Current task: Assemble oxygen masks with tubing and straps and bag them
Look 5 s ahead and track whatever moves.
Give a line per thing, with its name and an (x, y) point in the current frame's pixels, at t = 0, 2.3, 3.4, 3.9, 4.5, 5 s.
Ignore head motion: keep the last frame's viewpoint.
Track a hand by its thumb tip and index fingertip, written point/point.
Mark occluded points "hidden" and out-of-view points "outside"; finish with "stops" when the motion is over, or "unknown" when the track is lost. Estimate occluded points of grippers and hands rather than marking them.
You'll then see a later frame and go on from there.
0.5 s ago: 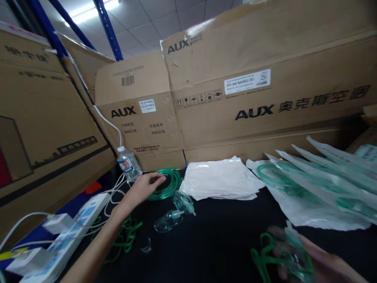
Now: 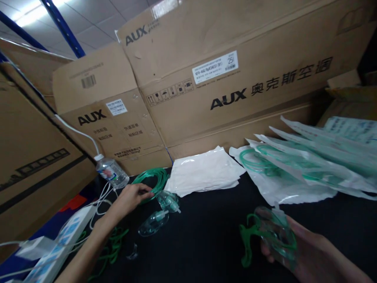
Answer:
clear oxygen mask with green strap: hidden (276, 235) (309, 248) outside (269, 273) (273, 261)
coil of green tubing: (151, 182) hidden (234, 253) (235, 254) (233, 250) (229, 249)

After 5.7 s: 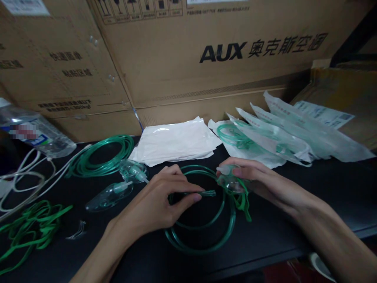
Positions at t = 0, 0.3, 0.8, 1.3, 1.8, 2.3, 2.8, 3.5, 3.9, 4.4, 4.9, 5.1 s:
clear oxygen mask with green strap: (233, 185) (233, 194) (233, 197) (232, 191) (228, 190) (228, 187) (228, 189) (224, 191) (227, 192) (227, 199) (228, 197) (227, 196)
left hand: (199, 196)/(208, 191) (195, 186)/(201, 186) (197, 190)/(206, 186) (201, 193)/(206, 188) (200, 191)/(202, 188) (201, 187)/(203, 181) (200, 187)/(200, 187) (198, 185)/(197, 200) (202, 187)/(206, 187) (205, 191)/(209, 183) (203, 193)/(207, 192) (205, 194)/(203, 202)
right hand: (227, 170)/(220, 176) (224, 182)/(220, 192) (223, 189)/(218, 197) (217, 196)/(215, 199) (211, 192)/(212, 200) (212, 189)/(211, 195) (211, 188)/(211, 195) (214, 192)/(206, 190) (212, 192)/(209, 196) (210, 183)/(213, 200) (209, 193)/(209, 200) (213, 196)/(211, 201)

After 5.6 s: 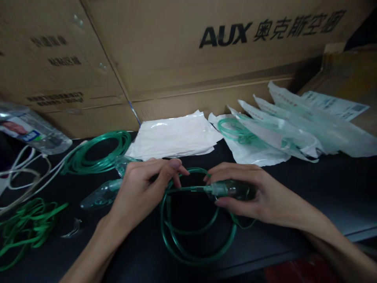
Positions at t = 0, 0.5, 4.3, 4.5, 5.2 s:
clear oxygen mask with green strap: (233, 190) (227, 201) (283, 200) (282, 204) outside
coil of green tubing: (198, 218) (197, 224) (231, 190) (232, 192) (281, 264)
white and clear plastic pouch: (176, 135) (176, 135) (176, 135) (173, 135) (191, 154)
left hand: (180, 161)/(183, 183) (184, 250)/(188, 218) (159, 159)/(168, 155) (161, 157)/(165, 160) (205, 191)/(229, 172)
right hand: (214, 203)/(208, 192) (227, 214)/(211, 217) (289, 179)/(274, 216) (276, 179)/(261, 202) unknown

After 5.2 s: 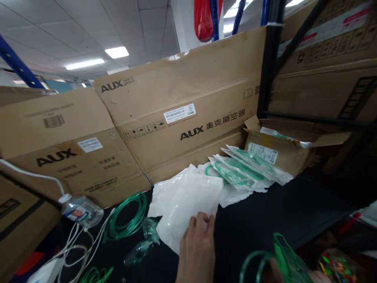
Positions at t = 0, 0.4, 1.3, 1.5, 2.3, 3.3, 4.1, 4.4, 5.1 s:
clear oxygen mask with green strap: (287, 271) outside outside outside outside (234, 273) (229, 245) (226, 243) (221, 244)
coil of green tubing: (248, 271) outside outside outside outside outside outside outside outside
white and clear plastic pouch: (190, 208) (208, 235) (202, 240) (209, 240) (193, 236) (214, 224) (205, 206) (200, 208) (200, 212)
left hand: (202, 232)/(213, 216) (215, 281)/(220, 245) (198, 271)/(206, 282) outside/(214, 276) (213, 266)/(215, 249) (221, 279)/(228, 270) (221, 260)/(227, 268) (212, 258)/(216, 259) (213, 249)/(222, 240)

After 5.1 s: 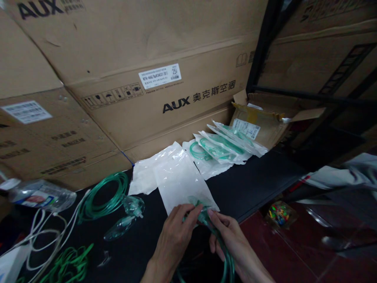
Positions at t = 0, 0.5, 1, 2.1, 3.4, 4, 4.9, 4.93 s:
clear oxygen mask with green strap: (201, 211) (197, 204) (191, 201) (195, 188) (175, 202) stops
coil of green tubing: (207, 253) (204, 251) (199, 253) (198, 233) (197, 249) (191, 243) (196, 238) (196, 238)
white and clear plastic pouch: (183, 186) (177, 181) (181, 184) (191, 172) (168, 192) (179, 198) (184, 201) (184, 201)
left hand: (194, 216)/(203, 208) (197, 212)/(202, 210) (196, 223)/(198, 216) (177, 222)/(176, 213) (188, 216)/(194, 209) (186, 234)/(194, 231) (189, 230)/(196, 230) (191, 231)/(197, 232)
right hand: (206, 209)/(199, 218) (209, 223)/(204, 207) (204, 213)/(198, 208) (209, 204)/(203, 199) (201, 222)/(196, 210) (193, 217)/(189, 211) (210, 251)/(205, 244) (211, 246)/(205, 240)

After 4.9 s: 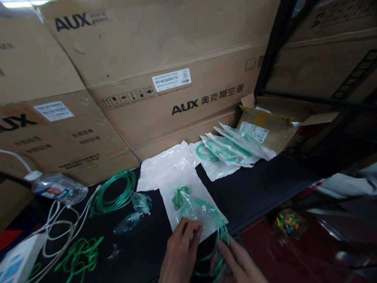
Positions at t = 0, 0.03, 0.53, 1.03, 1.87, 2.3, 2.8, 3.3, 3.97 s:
clear oxygen mask with green strap: (183, 198) (183, 198) (179, 203) (177, 203) (174, 211) (185, 200) (177, 201) (173, 198) (180, 196)
coil of green tubing: (203, 237) (203, 238) (203, 237) (205, 238) (197, 233) (204, 233) (200, 219) (196, 214) (204, 213)
white and clear plastic pouch: (191, 200) (191, 201) (186, 200) (184, 203) (189, 215) (201, 216) (196, 212) (193, 208) (202, 207)
left hand: (196, 229)/(203, 230) (198, 230)/(204, 232) (200, 226)/(204, 225) (206, 226)/(207, 220) (217, 243)/(221, 237) (193, 253)/(199, 248) (205, 260)/(214, 253) (209, 247)/(211, 232) (219, 241)/(225, 241)
right hand: (218, 250)/(212, 244) (218, 245)/(211, 240) (221, 232)/(212, 232) (220, 236)/(215, 227) (215, 237)/(208, 228) (220, 266)/(212, 246) (214, 239)/(206, 237) (230, 241)/(217, 236) (226, 237)/(218, 242)

